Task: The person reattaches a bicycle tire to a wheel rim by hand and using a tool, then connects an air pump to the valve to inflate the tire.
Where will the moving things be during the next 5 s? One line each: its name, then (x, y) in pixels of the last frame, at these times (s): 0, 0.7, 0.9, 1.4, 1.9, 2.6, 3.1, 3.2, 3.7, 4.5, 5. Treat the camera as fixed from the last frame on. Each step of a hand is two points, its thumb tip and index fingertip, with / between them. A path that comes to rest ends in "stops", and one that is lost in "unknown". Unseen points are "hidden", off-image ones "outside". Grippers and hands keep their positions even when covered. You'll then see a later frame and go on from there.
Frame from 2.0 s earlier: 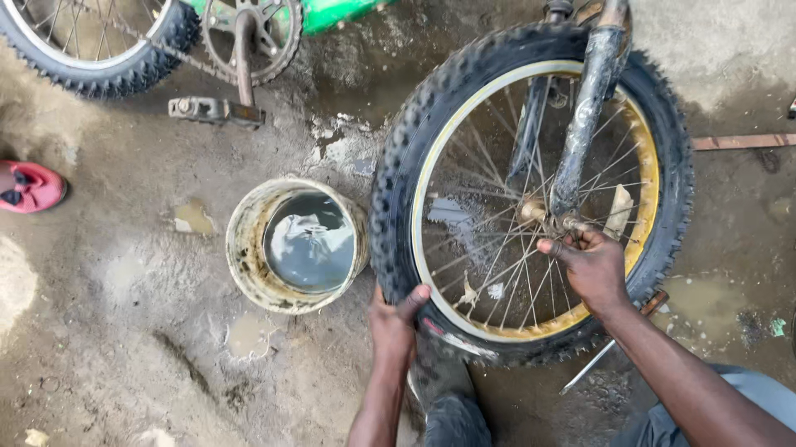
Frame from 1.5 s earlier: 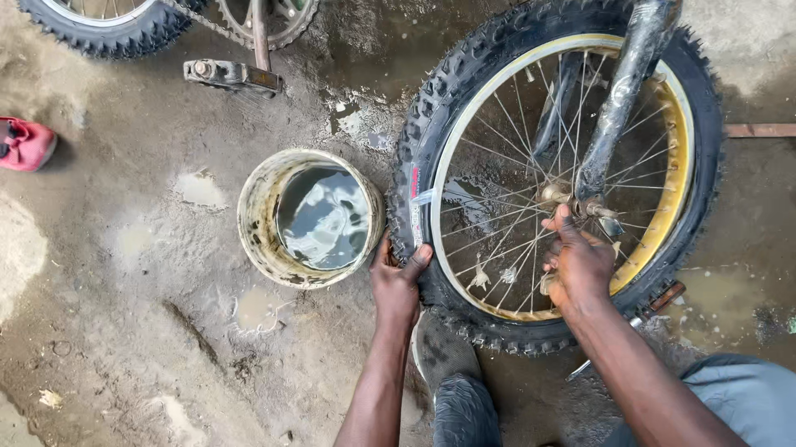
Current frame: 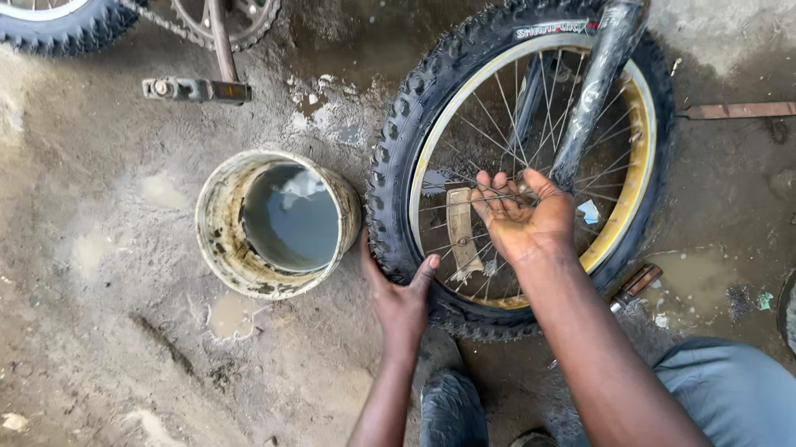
bicycle wheel with knobby tire and gold rim: (522, 171) (525, 170) (520, 169) (532, 184) (537, 177) (525, 175) (520, 182) (512, 185) (519, 178) (508, 176) (521, 177)
left hand: (432, 250)/(366, 234) (411, 246)/(383, 233) (447, 278)/(379, 269) (425, 274)/(394, 256) (433, 243)/(356, 218) (411, 256)/(375, 224) (417, 245)/(383, 236) (413, 254)/(385, 241) (419, 244)/(367, 238) (406, 272)/(381, 256) (389, 253)/(421, 242)
right hand: (532, 170)/(515, 186) (520, 272)/(547, 244) (506, 256)/(531, 261) (490, 242)/(513, 265) (487, 222)/(501, 248) (487, 219)/(503, 248) (488, 195)/(487, 238) (489, 196)/(488, 240) (504, 171)/(488, 212) (487, 192)/(471, 208) (575, 232)/(580, 206)

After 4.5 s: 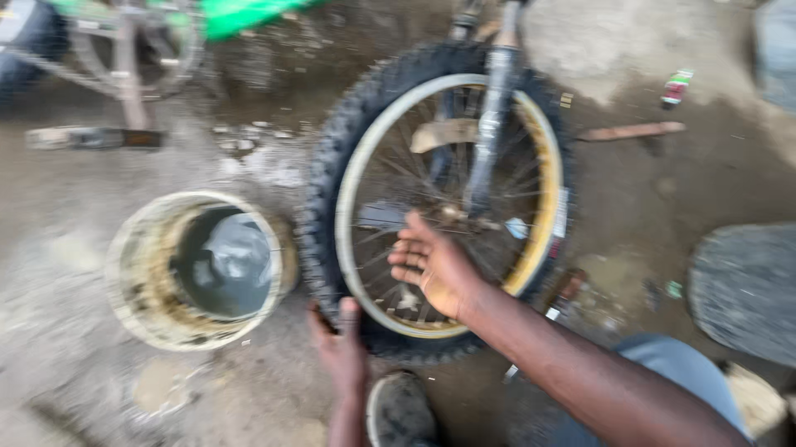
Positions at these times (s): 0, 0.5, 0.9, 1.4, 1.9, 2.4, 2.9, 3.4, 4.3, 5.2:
bicycle wheel with knobby tire and gold rim: (442, 202) (452, 202) (450, 203) (459, 201) (456, 205) (449, 204) (451, 204) (453, 214) stops
left hand: (356, 304)/(331, 292) (337, 287)/(369, 273) (378, 334)/(366, 330) (349, 304)/(348, 308) (348, 293)/(347, 299) (373, 328)/(341, 323) (387, 332)/(373, 319) (390, 325)/(374, 316) stops
right hand: (422, 218)/(411, 235) (509, 247)/(510, 224) (501, 245)/(502, 260) (468, 309)/(486, 265) (468, 306)/(483, 264) (451, 411)/(437, 385) (442, 391)/(428, 376) (413, 312)/(410, 304) stops

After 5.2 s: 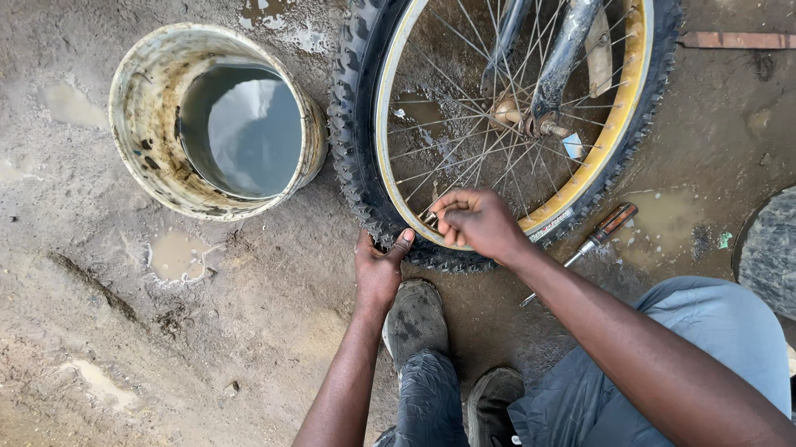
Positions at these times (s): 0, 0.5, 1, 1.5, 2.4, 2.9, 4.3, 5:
right hand: (443, 214)/(435, 211) (455, 224)/(439, 219) (453, 232)/(437, 219) (451, 238)/(437, 221) (467, 222)/(434, 224) (469, 223)/(430, 223) (453, 229)/(428, 226) (456, 220)/(428, 223)

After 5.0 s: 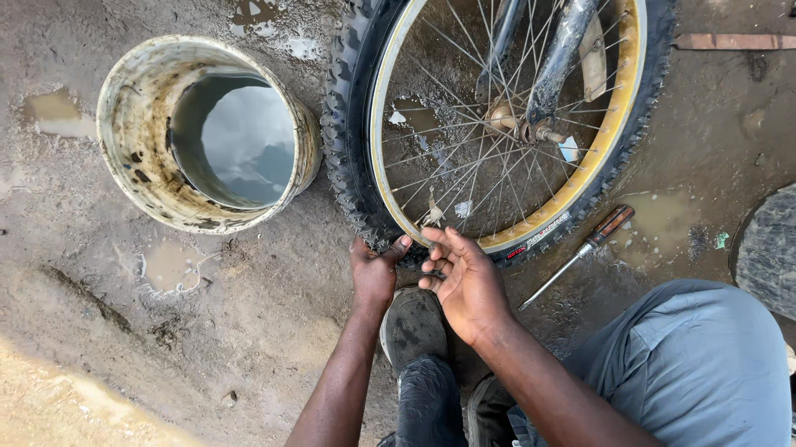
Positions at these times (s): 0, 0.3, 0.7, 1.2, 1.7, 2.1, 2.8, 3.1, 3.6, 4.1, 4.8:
bicycle wheel with knobby tire and gold rim: (501, 115) (499, 116) (501, 115) (497, 109) (492, 99) (497, 103) (510, 110) (495, 112) (473, 94) (512, 106) (505, 103)
small metal valve core: hidden hidden hidden hidden outside outside (641, 23) (625, 42) (586, 88) (449, 213) (429, 225)
left hand: (413, 238)/(395, 221) (413, 238)/(393, 220) (414, 236)/(394, 222) (412, 241)/(390, 219) (369, 196)/(355, 185) (380, 196)/(365, 182) (398, 223)/(390, 221) (401, 234)/(379, 261) (410, 240)/(392, 236) (432, 245)/(410, 218) (424, 250)/(404, 217)
right hand: (450, 229)/(423, 232) (456, 230)/(429, 231) (454, 231)/(427, 232) (446, 237)/(424, 231) (686, 86)/(684, 79) outside (692, 10)/outside (611, 65)/(616, 61) (578, 92)/(565, 78) (450, 219)/(442, 206) (434, 222)/(431, 212)

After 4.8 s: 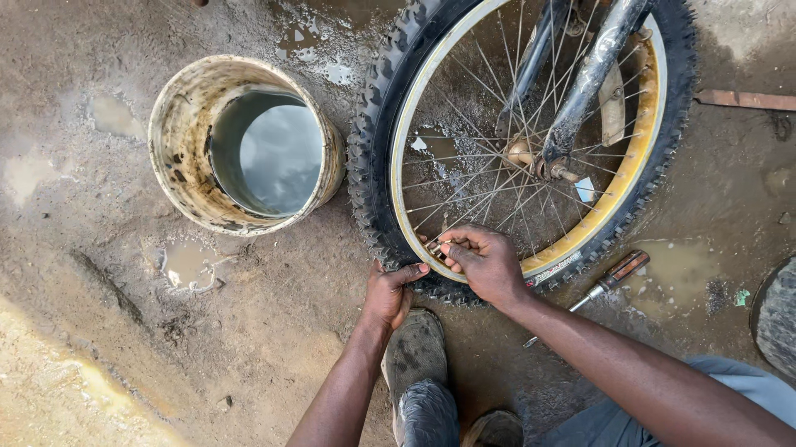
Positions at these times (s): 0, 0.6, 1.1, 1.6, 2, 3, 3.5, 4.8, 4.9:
small metal valve core: (439, 248) (437, 246) (439, 247) (433, 246) (432, 244) (435, 246) (440, 243) (480, 229) (478, 230)
left hand: (432, 273)/(415, 239) (432, 272)/(419, 238) (431, 271)/(421, 238) (432, 273)/(418, 238) (434, 273)/(420, 236) (436, 276)/(421, 239) (437, 275)/(423, 239) (382, 228)/(381, 236) (380, 224)/(380, 231)
right hand: (445, 246)/(442, 237) (440, 249)/(433, 245) (445, 248)/(438, 241) (442, 251)/(440, 248) (442, 241)/(442, 243) (446, 246)/(442, 250) (444, 253)/(438, 247) (481, 240)/(475, 225) (478, 244)/(471, 226)

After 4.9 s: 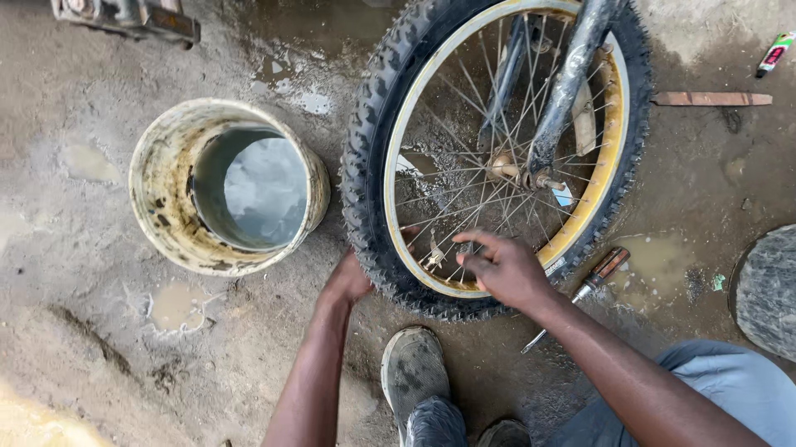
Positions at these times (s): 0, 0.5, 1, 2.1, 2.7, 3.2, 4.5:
small metal valve core: (465, 248) hidden hidden (448, 266) (444, 254) (445, 253) (438, 261)
left hand: (369, 249)/(369, 256) (385, 222)/(394, 221) (384, 231)/(405, 224) (436, 275)/(430, 282) (436, 269)/(434, 266) (443, 260)/(434, 261) (436, 277)/(432, 272)
right hand: (467, 261)/(458, 244) (459, 268)/(452, 243) (458, 268)/(450, 241) (443, 275)/(436, 255) (447, 252)/(443, 247) (448, 250)/(443, 246) (440, 256)/(432, 254)

